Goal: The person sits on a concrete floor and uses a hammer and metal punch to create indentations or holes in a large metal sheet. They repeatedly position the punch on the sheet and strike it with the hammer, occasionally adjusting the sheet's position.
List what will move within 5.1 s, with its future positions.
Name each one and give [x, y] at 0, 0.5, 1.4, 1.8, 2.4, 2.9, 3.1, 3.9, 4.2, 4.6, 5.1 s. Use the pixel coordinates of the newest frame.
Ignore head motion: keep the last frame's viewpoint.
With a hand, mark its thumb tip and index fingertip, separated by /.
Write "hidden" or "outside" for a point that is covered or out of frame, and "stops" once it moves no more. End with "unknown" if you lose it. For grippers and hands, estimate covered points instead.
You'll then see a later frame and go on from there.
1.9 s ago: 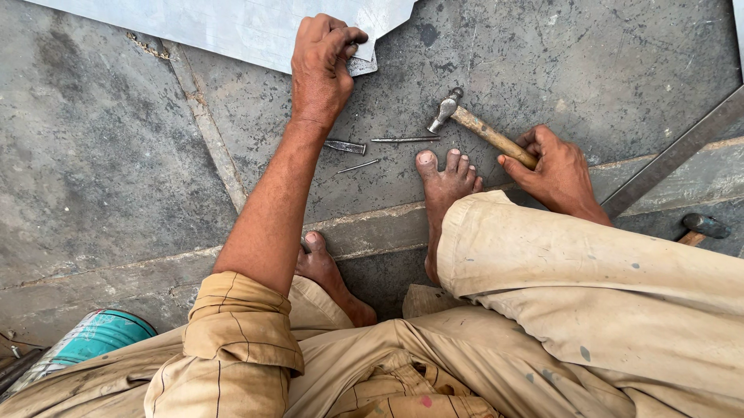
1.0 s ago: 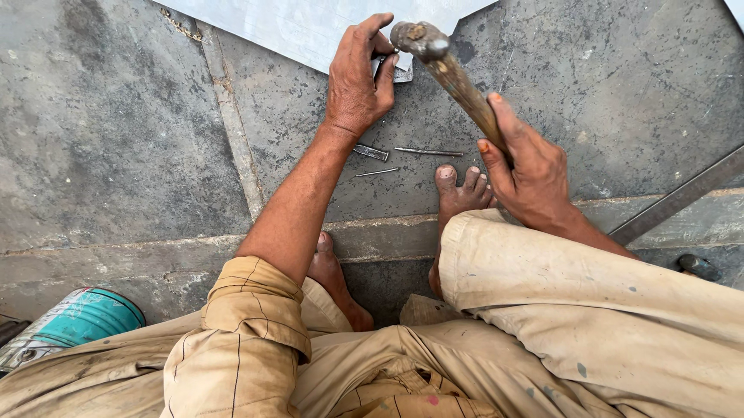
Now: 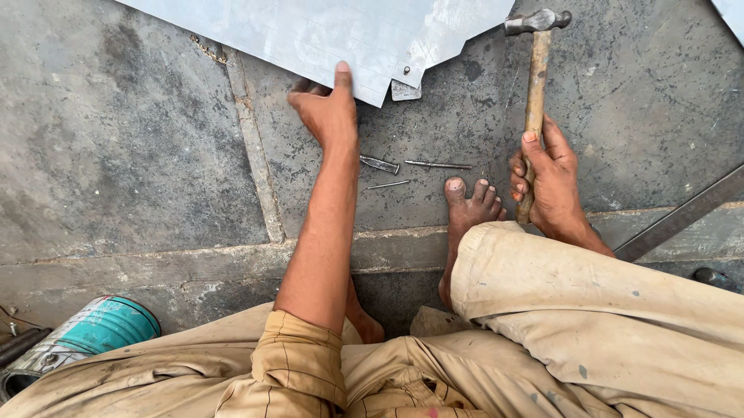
ball-peen hammer with wooden handle: [537, 93] [567, 85] [522, 83] [516, 95] [527, 96] [494, 92] [493, 90] [506, 103] [496, 102] [494, 92] [560, 162]
large notched metal sheet: [331, 35] [329, 21] [311, 13] [317, 14] [322, 26] [324, 21] [313, 16] [313, 16] [325, 26] [332, 30] [330, 11]
left hand: [343, 74]/[313, 78] [398, 51]/[391, 66] [399, 58]/[372, 79] [391, 63]/[366, 80] [369, 83]/[345, 93] [377, 84]/[346, 104] [418, 73]/[402, 65] [383, 157]/[373, 155] [374, 74]/[364, 95] [374, 78]/[367, 102] [374, 165]/[347, 141]
right hand: [528, 137]/[530, 111] [550, 132]/[556, 105] [508, 121]/[506, 98] [506, 142]/[510, 116] [512, 151]/[539, 110] [498, 140]/[511, 104] [494, 138]/[506, 103] [496, 144]/[508, 139] [496, 145]/[510, 134] [495, 135]/[504, 147] [548, 115]/[561, 142]

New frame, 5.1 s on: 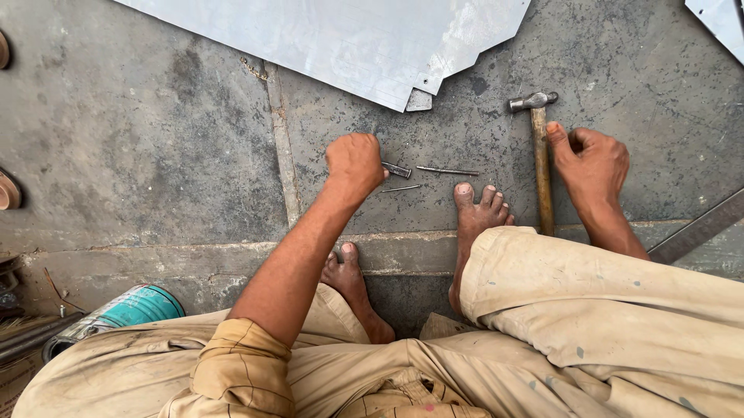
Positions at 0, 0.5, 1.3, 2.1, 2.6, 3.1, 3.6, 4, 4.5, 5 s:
ball-peen hammer with wooden handle: [542, 160] [542, 160] [542, 160] [520, 159] [498, 101] [434, 56] [457, 98] [475, 129] [497, 168] [506, 167]
large notched metal sheet: [349, 41] [329, 9] [357, 35] outside outside outside outside outside outside outside
short thick steel chisel: [396, 170] [412, 180] [389, 40] [368, 48] [383, 57] [378, 69] [378, 32] [323, 97] [293, 129] [682, 47]
left hand: [384, 175]/[360, 153] [387, 178]/[394, 159] [405, 51]/[396, 49] [401, 62]/[393, 61] [416, 74]/[406, 72] [422, 62]/[410, 71] [402, 12]/[403, 29] [341, 63]/[337, 84] [329, 103]/[330, 120] [699, 52]/[656, 89]
right hand: [545, 129]/[560, 156] [503, 23]/[511, 33] [494, 98]/[507, 107] [521, 184]/[543, 178] [525, 151]/[539, 140] [403, 87]/[419, 82] unknown

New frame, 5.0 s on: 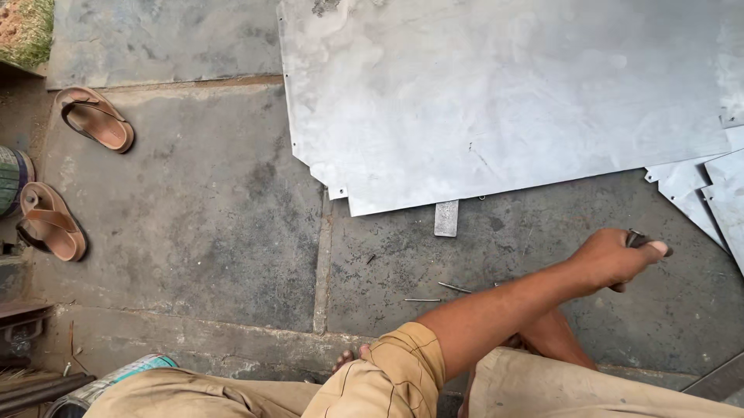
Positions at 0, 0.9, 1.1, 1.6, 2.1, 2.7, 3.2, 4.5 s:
ball-peen hammer with wooden handle: [515, 295] [517, 303] [517, 310] [529, 313] [552, 280] [549, 257] [528, 230] [566, 326]
large notched metal sheet: [494, 87] [493, 129] [496, 153] [477, 181] [477, 181] [477, 181] [477, 181] [507, 113]
short thick steel chisel: [639, 240] [391, 209] [424, 235] [431, 180] [432, 183] [432, 181] [454, 196] [377, 223]
left hand: [654, 244]/[626, 263] [411, 208]/[405, 216] [436, 237]/[425, 248] [440, 181]/[434, 176] [443, 187]/[441, 182] [445, 188]/[442, 184] [453, 201]/[458, 195] [396, 217]/[393, 229]
right hand: [502, 309]/[508, 314] [517, 295]/[525, 318] [517, 302]/[526, 318] [525, 332]/[531, 334] [541, 297]/[546, 304] [538, 273]/[549, 266] [512, 250]/[522, 237] [537, 215]/[537, 219]

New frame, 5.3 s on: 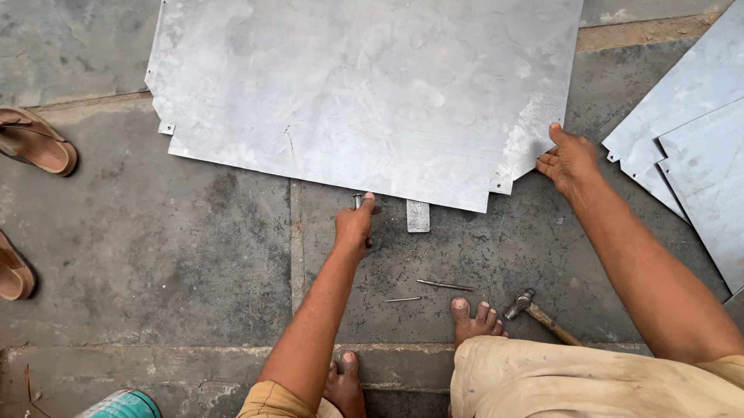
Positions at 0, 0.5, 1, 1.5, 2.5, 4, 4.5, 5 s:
ball-peen hammer with wooden handle: [544, 319] [544, 319] [544, 319] [544, 319] [544, 319] [544, 319] [544, 319] [524, 321]
large notched metal sheet: [366, 87] [399, 118] [445, 124] [416, 123] [416, 124] [406, 154] [399, 162] [395, 199]
short thick steel chisel: [358, 202] [384, 230] [291, 143] [310, 265] hidden hidden hidden [334, 295]
flat rectangular metal block: [418, 216] [418, 216] [418, 216] [415, 203] [422, 285] stops
left hand: [368, 195]/[374, 213] [398, 224]/[398, 238] [307, 144]/[307, 161] [323, 265]/[293, 271] [356, 179]/[353, 179] [357, 183]/[356, 190] [357, 188]/[355, 195] [414, 282]/[411, 277]
right hand: [550, 127]/[558, 140] [555, 187]/[565, 192] [453, 210]/[452, 219] [401, 228]/[431, 207] [430, 235]/[437, 196] [484, 228]/[485, 218] [500, 238]/[502, 229] [526, 307]/[542, 296]

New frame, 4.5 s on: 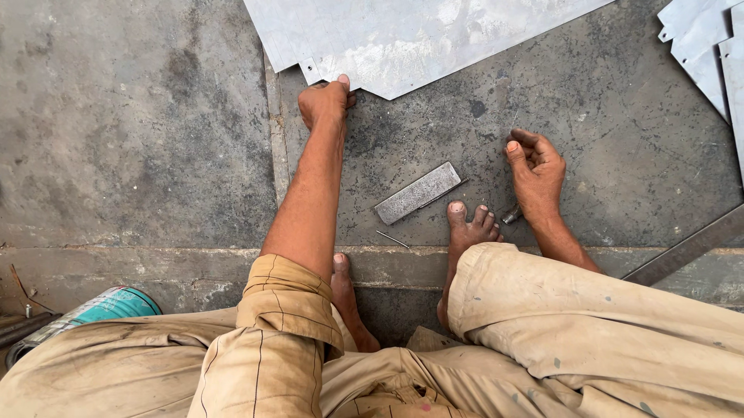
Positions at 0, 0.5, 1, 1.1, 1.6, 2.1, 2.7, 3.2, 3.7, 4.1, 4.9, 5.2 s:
ball-peen hammer with wooden handle: [513, 216] [532, 235] [532, 258] [546, 264] [575, 300] [573, 260] [508, 138] [429, 124] [376, 116] [419, 135] [463, 154] [465, 154]
large notched metal sheet: [401, 35] [394, 84] [394, 84] [394, 84] [394, 84] [394, 84] [394, 84] [394, 84] [394, 84] [392, 51] [372, 77] [371, 79]
thin nail-like steel punch: [393, 239] [393, 239] [393, 239] [393, 239] [375, 238] [378, 174] [382, 87] [382, 83] [394, 91] [351, 90] [355, 106] [356, 106]
left hand: [345, 79]/[342, 88] [408, 192]/[405, 187] [449, 222]/[446, 205] [449, 219]/[444, 199] [410, 246]/[407, 235] [391, 240]/[393, 231] [386, 79]/[388, 77] [387, 86]/[391, 87] [395, 95]/[398, 92] [368, 92]/[373, 98] [371, 97]/[372, 107] [373, 100]/[374, 110]
right hand: [511, 144]/[515, 133] [526, 221]/[546, 210] [519, 243]/[540, 233] [528, 239]/[553, 230] [572, 211]/[594, 202] [570, 208]/[570, 201] [521, 164]/[532, 190] [492, 166]/[506, 167] [469, 160]/[488, 159] [482, 180]/[490, 174] [485, 193]/[484, 199] [486, 191]/[484, 197]

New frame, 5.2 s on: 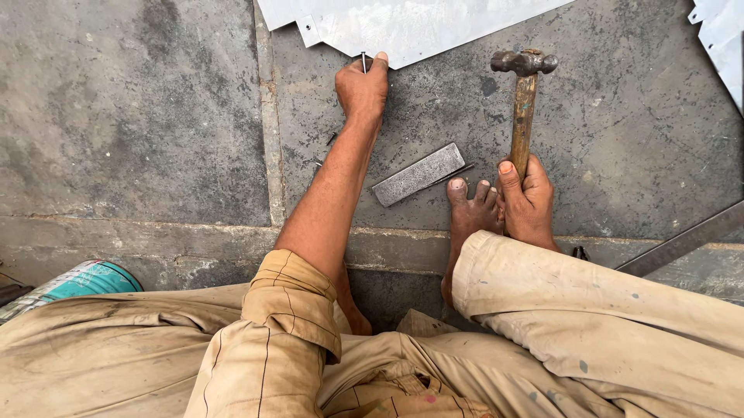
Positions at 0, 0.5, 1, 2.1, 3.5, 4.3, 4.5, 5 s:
ball-peen hammer with wooden handle: [523, 116] [527, 114] [524, 94] [472, 79] [459, 103] [589, 134] stops
large notched metal sheet: [401, 23] [406, 21] outside outside outside outside outside outside
thin nail-like steel punch: [364, 63] [355, 40] [393, 33] [410, 43] [395, 65] [377, 68] [379, 62] [217, 55]
left hand: [382, 57]/[382, 70] [371, 45]/[375, 56] [402, 42]/[409, 34] [406, 52]/[417, 46] [387, 66]/[397, 13] [391, 61]/[397, 79] [393, 51]/[400, 69] [232, 47]/[242, 55]
right hand: [506, 163]/[501, 170] [510, 161]/[505, 166] [506, 151]/[506, 153] [475, 139]/[493, 141] [458, 138]/[462, 160] [639, 4]/[629, 13] outside [529, 0]/[522, 18]

